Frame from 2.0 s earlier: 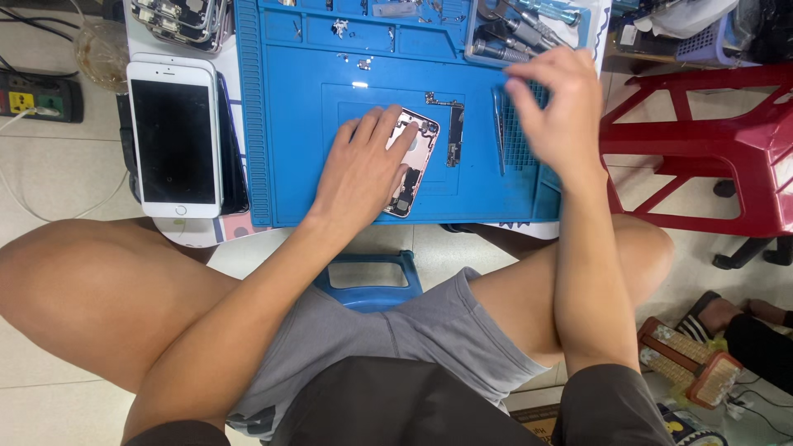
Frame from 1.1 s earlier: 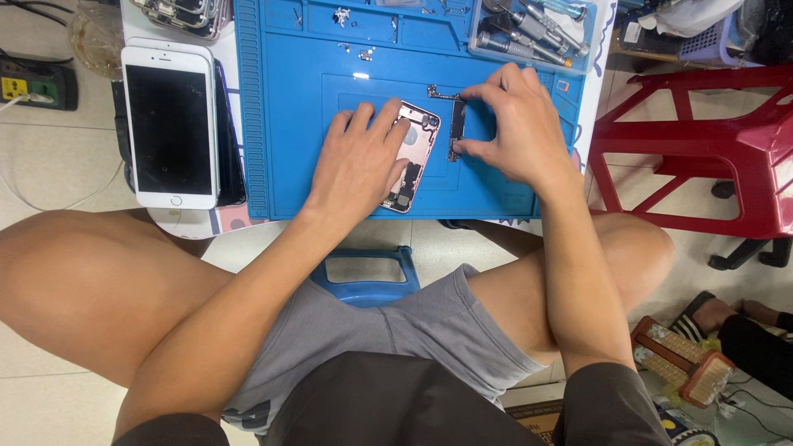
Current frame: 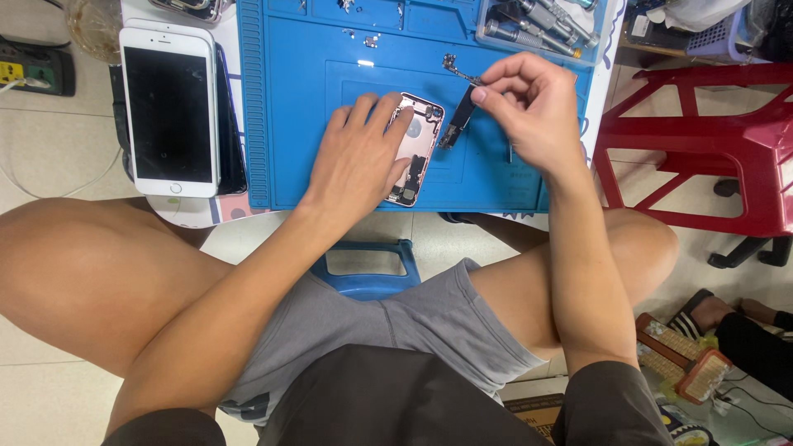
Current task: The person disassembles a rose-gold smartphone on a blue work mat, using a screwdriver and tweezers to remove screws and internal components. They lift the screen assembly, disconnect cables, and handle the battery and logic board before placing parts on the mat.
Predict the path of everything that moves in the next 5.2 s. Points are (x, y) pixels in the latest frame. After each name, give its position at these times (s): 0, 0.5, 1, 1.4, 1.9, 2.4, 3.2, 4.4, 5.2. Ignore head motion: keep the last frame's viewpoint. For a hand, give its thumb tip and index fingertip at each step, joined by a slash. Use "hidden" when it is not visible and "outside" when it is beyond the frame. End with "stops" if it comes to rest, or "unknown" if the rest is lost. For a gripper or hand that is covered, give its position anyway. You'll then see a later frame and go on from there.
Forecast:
black L-shaped logic board: (462, 114) (428, 145) stops
left hand: (406, 160)/(407, 109) (402, 160)/(406, 111) (401, 173)/(405, 128) (399, 173)/(404, 130) (405, 167)/(408, 115) (406, 167)/(408, 110) (403, 169)/(402, 118) (410, 170)/(407, 109) (404, 173)/(406, 115)
right hand: (472, 91)/(482, 83) (437, 125)/(440, 114) (435, 129)/(439, 118) (433, 131)/(437, 119) (431, 128)/(434, 120) (433, 135)/(440, 122) (413, 145)/(440, 128) (437, 124)/(444, 119) (435, 132)/(442, 125)

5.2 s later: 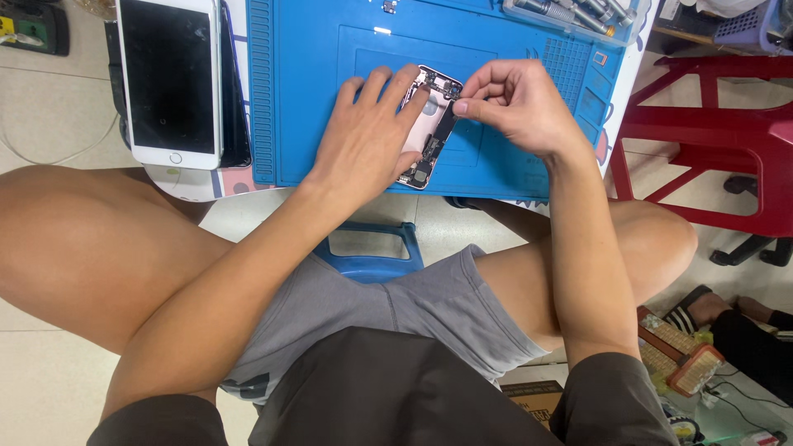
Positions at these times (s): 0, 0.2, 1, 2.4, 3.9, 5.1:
black L-shaped logic board: (442, 129) (441, 128) (437, 127) (438, 126) (564, 104) (563, 101)
left hand: (416, 152)/(423, 89) (416, 153)/(423, 88) (416, 153)/(423, 85) (416, 152)/(419, 81) (424, 150)/(429, 99) (440, 157)/(456, 90)
right hand: (452, 109)/(460, 102) (452, 106)/(458, 100) (448, 98)/(458, 96) (444, 116)/(454, 95) (576, 79)/(588, 66) outside

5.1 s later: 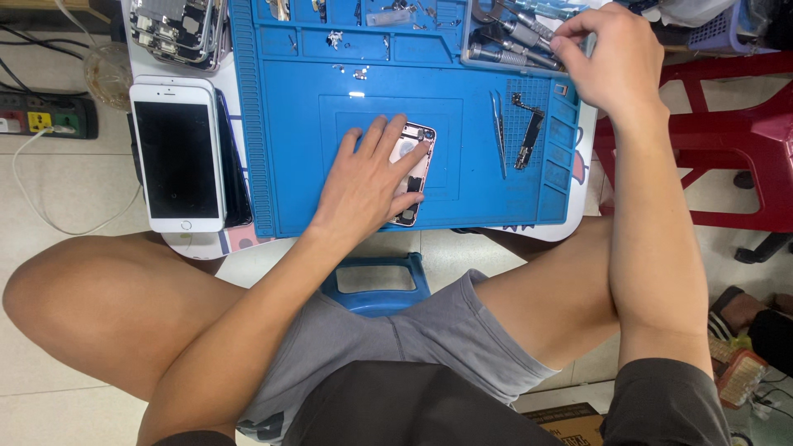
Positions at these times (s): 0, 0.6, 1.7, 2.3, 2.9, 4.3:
silver precision screwdriver: (538, 28) (538, 33) (538, 60) (546, 47) (464, 118) (428, 140)
left hand: (422, 197)/(428, 138) (422, 199)/(426, 139) (422, 198)/(426, 141) (423, 197)/(429, 139) (423, 199)/(415, 139) (422, 201)/(410, 141)
right hand: (559, 39)/(560, 35) (557, 36)/(561, 36) (579, 21)/(582, 37) (559, 50)/(563, 50) (469, 107)/(467, 115) (438, 130)/(424, 118)

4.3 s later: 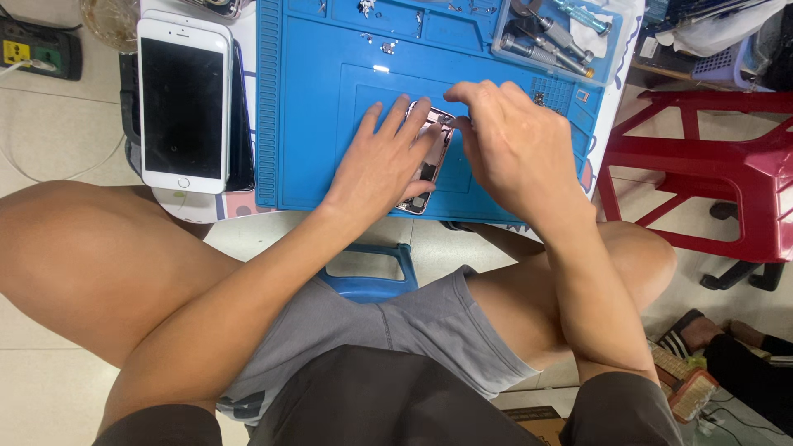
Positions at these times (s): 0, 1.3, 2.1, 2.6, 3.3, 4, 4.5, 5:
silver precision screwdriver: (460, 123) (482, 118) (510, 83) (584, 45) (590, 24) (571, 36) stops
left hand: (433, 189)/(429, 125) (434, 188)/(433, 113) (457, 145)/(443, 88) (461, 150)/(434, 84) (450, 155)/(442, 96) (434, 157)/(440, 103) (418, 181)/(426, 137) (417, 188)/(423, 148)
right hand: (469, 114)/(459, 99) (489, 111)/(484, 95) (534, 72)/(531, 64) (613, 34)/(606, 25) (613, 39)/(606, 18) (609, 60)/(599, 56) (541, 150)/(566, 113) (567, 126)/(577, 117)

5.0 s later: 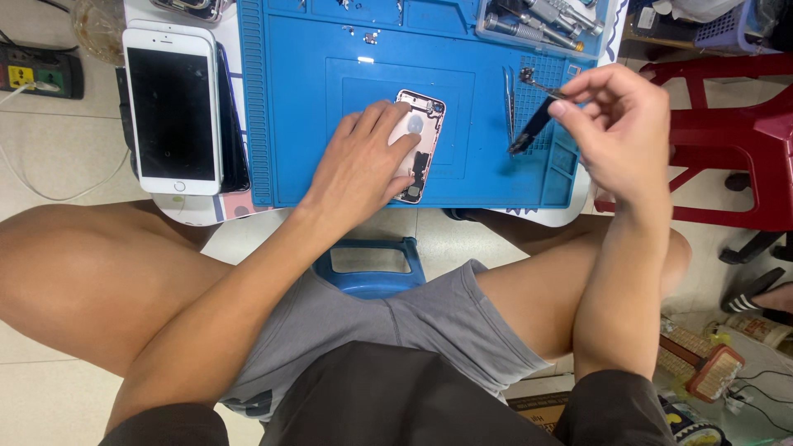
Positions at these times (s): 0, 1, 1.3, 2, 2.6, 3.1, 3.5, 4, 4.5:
black L-shaped logic board: (537, 121) (421, 145) (422, 144) (419, 142) (415, 142) (414, 139) (411, 137) (410, 136) (415, 131)
left hand: (409, 178)/(412, 137) (400, 189)/(402, 173) (401, 188)/(403, 171) (399, 190)/(401, 165) (401, 189)/(403, 149) (402, 187)/(410, 125) (405, 189)/(405, 125) (407, 188)/(414, 114) (432, 196)/(417, 104)
right hand: (553, 102)/(563, 91) (445, 125)/(446, 112) (445, 125)/(445, 112) (439, 124)/(441, 116) (435, 123)/(436, 114) (435, 122)/(436, 114) (435, 121)/(436, 115) (440, 117)/(439, 115) (441, 116)/(438, 118)

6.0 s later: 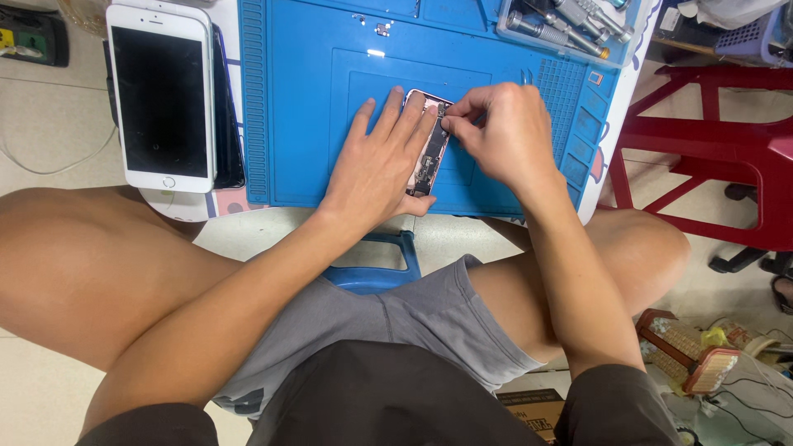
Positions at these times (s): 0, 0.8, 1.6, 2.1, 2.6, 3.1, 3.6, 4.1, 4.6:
left hand: (429, 200)/(434, 112) (435, 200)/(436, 116) (427, 174)/(437, 130) (429, 175)/(436, 131) (429, 175)/(437, 130) (423, 158)/(433, 137) (428, 158)/(434, 135) (424, 158)/(440, 127) (424, 156)/(435, 119)
right hand: (454, 119)/(452, 115) (450, 119)/(450, 122) (457, 120)/(455, 126) (453, 122)/(451, 99) (441, 132)/(450, 100) (444, 132)/(450, 100) (449, 131)/(450, 99) (452, 130)/(450, 100) (446, 133)/(449, 101)

